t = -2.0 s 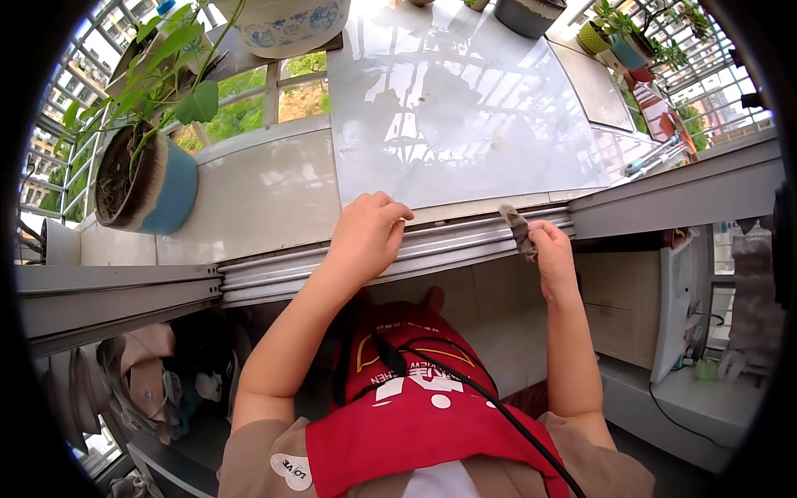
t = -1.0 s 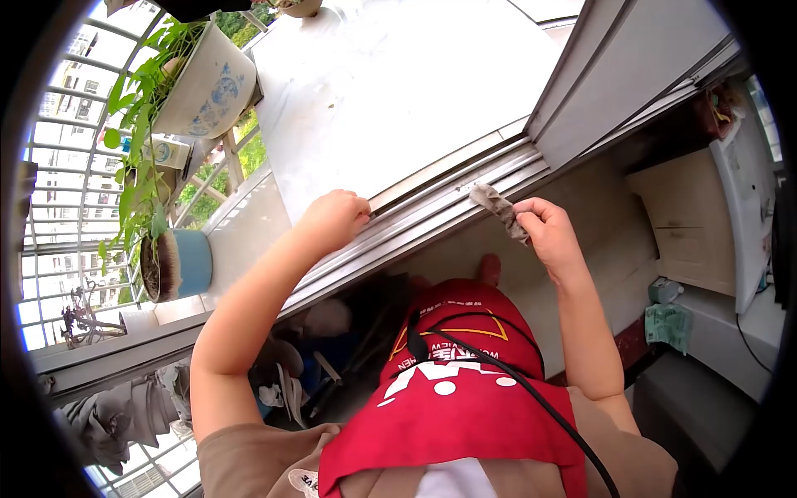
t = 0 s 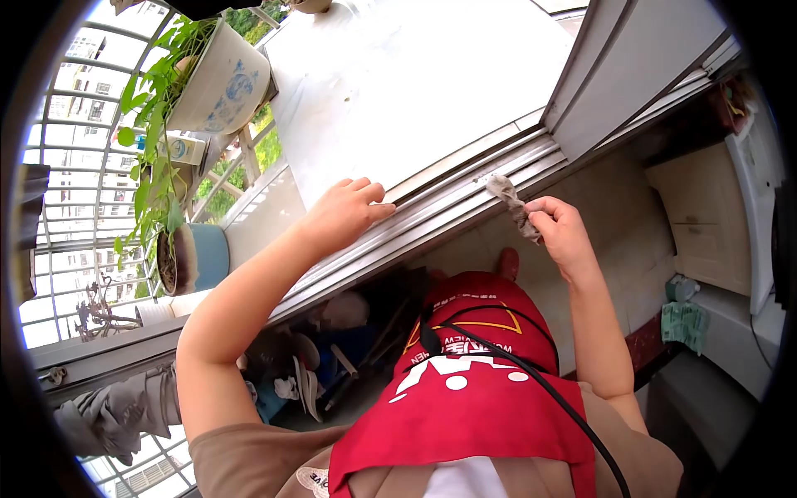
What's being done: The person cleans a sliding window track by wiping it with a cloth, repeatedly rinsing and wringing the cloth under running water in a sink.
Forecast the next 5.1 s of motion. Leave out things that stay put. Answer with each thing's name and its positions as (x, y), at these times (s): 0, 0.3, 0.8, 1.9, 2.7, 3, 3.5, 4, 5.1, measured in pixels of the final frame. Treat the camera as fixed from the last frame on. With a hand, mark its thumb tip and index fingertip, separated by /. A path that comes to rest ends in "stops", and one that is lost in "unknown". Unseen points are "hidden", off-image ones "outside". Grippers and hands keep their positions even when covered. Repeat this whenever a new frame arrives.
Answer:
small gray cleaning cloth: (513, 205) (514, 206) (511, 205) (492, 190) (469, 194) (442, 203) (445, 201) (417, 212) (397, 205)
left hand: (371, 216)/(387, 212) (366, 220)/(385, 214) (374, 229)/(379, 223) (376, 218)/(384, 211) (378, 225)/(380, 215) (374, 221)/(384, 210) (377, 224)/(381, 220) (376, 261)/(384, 255) (331, 325)/(334, 318)

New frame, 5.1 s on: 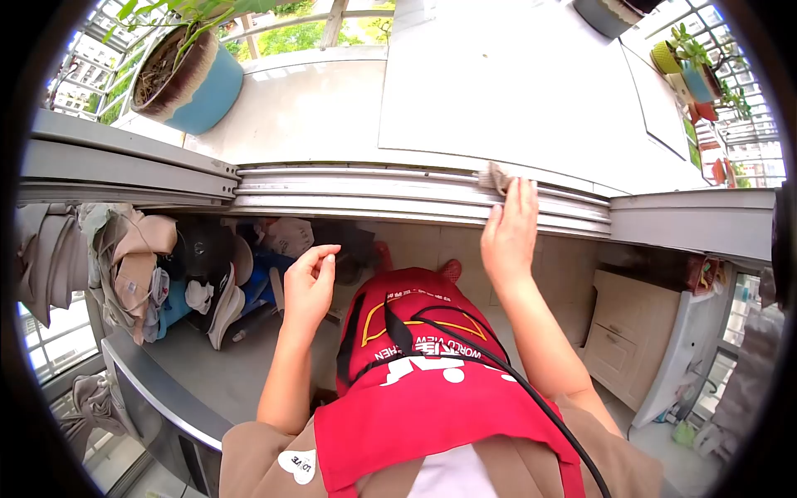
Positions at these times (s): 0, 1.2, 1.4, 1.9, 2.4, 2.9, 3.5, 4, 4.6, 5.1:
small gray cleaning cloth: (497, 179) (262, 165) (270, 163) (371, 166) (560, 195) (566, 190) (544, 192) (598, 194) (542, 175) (542, 196)
left hand: (334, 255)/(338, 248) (266, 195)/(263, 171) (263, 186)/(265, 165) (368, 184)/(372, 173) (546, 211)/(544, 190) (531, 210)/(533, 191) (537, 210)/(542, 195) (538, 240)/(551, 233) (333, 213)/(345, 204) (335, 212)/(348, 203)
right hand: (483, 205)/(494, 180) (288, 180)/(278, 168) (295, 176)/(286, 168) (405, 186)/(397, 175) (572, 202)/(562, 192) (545, 202)/(546, 195) (560, 201)/(560, 196) (602, 204)/(601, 200) (586, 205)/(579, 180) (543, 207)/(548, 203)

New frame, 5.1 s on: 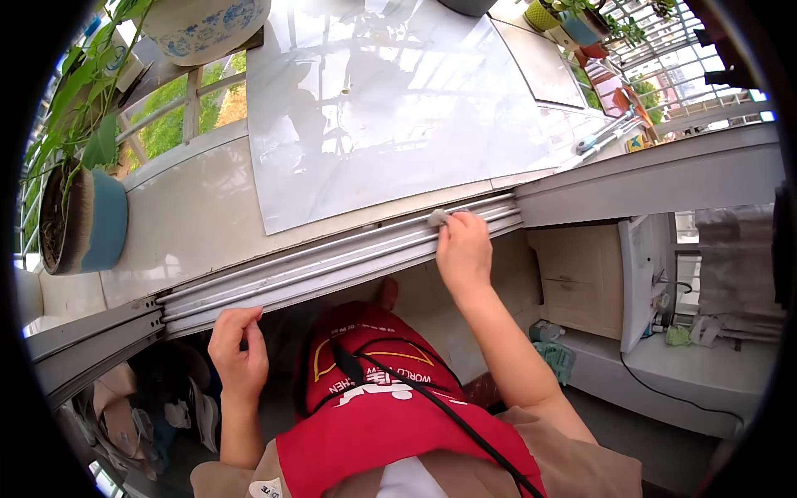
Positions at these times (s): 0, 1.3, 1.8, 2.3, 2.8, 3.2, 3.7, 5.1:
small gray cleaning cloth: (438, 219) (491, 226) (491, 228) (475, 243) (477, 236) (359, 290) (618, 334) (658, 270)
left hand: (250, 321)/(257, 311) (229, 345)/(234, 334) (248, 328)/(254, 318) (231, 347)/(236, 338) (266, 325)/(276, 315) (302, 311)/(311, 294) (580, 310)/(593, 297) (649, 249)/(649, 244)
right hand: (443, 230)/(447, 223) (492, 229)/(493, 227) (510, 231)/(509, 227) (481, 251)/(476, 242) (484, 238)/(481, 229) (386, 285)/(379, 279) (618, 338)/(618, 329) (660, 272)/(657, 273)

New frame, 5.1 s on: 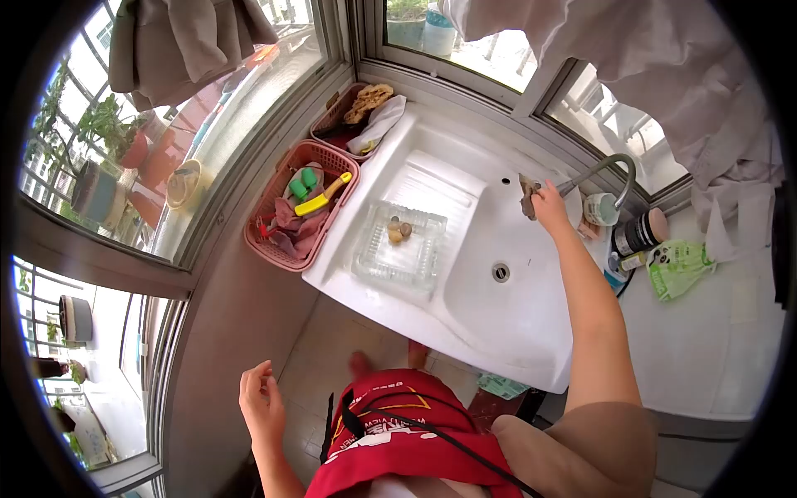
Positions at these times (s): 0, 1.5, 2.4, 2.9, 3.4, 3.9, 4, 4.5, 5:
small gray cleaning cloth: (529, 197) (498, 323) (508, 289) (511, 294) (500, 291) (541, 301) (548, 307) (217, 318) (154, 388)
metal faucet lever: (548, 190) (539, 205) stops
left hand: (267, 380)/(268, 364) (503, 294)/(507, 307) (508, 276)/(507, 292) (507, 282)/(512, 282) (538, 210)/(528, 218) (515, 247)/(521, 235) (444, 313)/(452, 298) outside (152, 442)/(147, 434)
right hand: (533, 197)/(533, 201) (512, 282)/(507, 299) (505, 285)/(506, 287) (527, 277)/(518, 288) (509, 280)/(502, 277) (547, 286)/(541, 285) (550, 290)/(548, 295) (208, 304)/(199, 302) (165, 412)/(156, 401)

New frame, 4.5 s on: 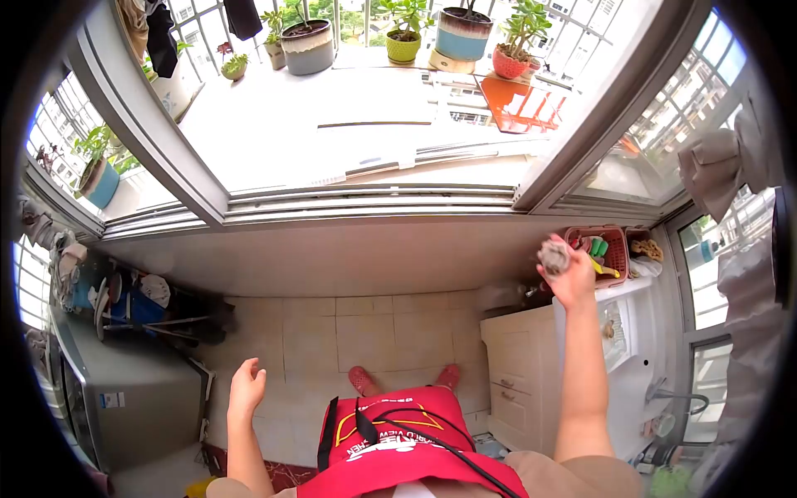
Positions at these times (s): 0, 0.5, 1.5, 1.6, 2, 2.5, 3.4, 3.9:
small gray cleaning cloth: (554, 258) (372, 193) (364, 194) (427, 197) (273, 207) (363, 199) (401, 189) (303, 189)
metal poles with white and blue grips: (463, 152) (463, 152) (449, 135) stops
left hand: (263, 371)/(255, 359) (293, 209)/(299, 198) (326, 143)/(331, 135) (325, 139)/(331, 131) (232, 186)/(241, 181) (167, 272)/(171, 267) (191, 263)/(196, 259) (214, 253)/(220, 248)
right hand: (570, 248)/(553, 234) (343, 216)/(349, 198) (372, 198)/(371, 194) (438, 198)/(438, 196) (280, 219)/(278, 211) (373, 201)/(370, 199) (399, 198)/(403, 200) (318, 187)/(319, 186)

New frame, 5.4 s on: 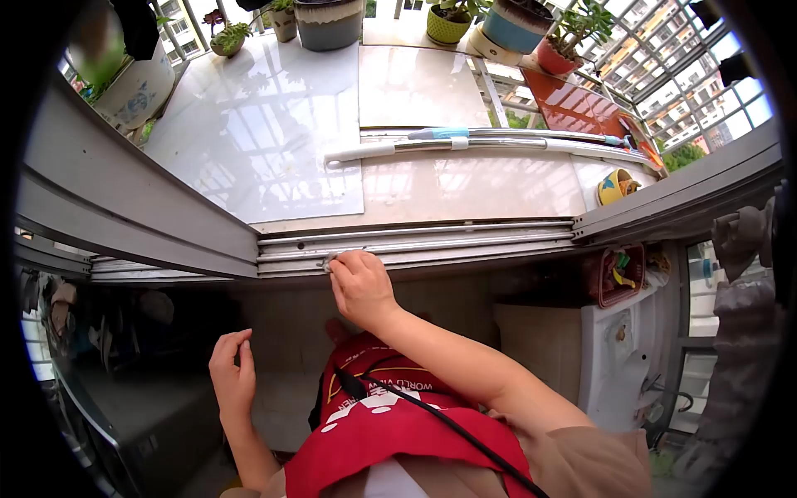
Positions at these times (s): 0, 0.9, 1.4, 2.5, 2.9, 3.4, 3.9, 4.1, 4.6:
small gray cleaning cloth: (329, 261) (356, 258) (493, 248) (391, 259) (372, 269) (423, 279) (391, 279) (371, 266) (379, 261)
left hand: (242, 342)/(245, 332) (292, 303)/(298, 293) (230, 356)/(232, 348) (245, 341)/(248, 332) (361, 275)/(361, 255) (414, 258)/(414, 257) (372, 277)/(372, 272) (356, 273)/(356, 266) (365, 270)/(363, 268)
right hand: (330, 276)/(329, 267) (380, 275)/(378, 267) (479, 255)/(479, 251) (376, 274)/(371, 265) (386, 272)/(379, 261) (429, 260)/(409, 268) (400, 281)/(396, 269) (392, 273)/(386, 265) (389, 267)/(386, 258)

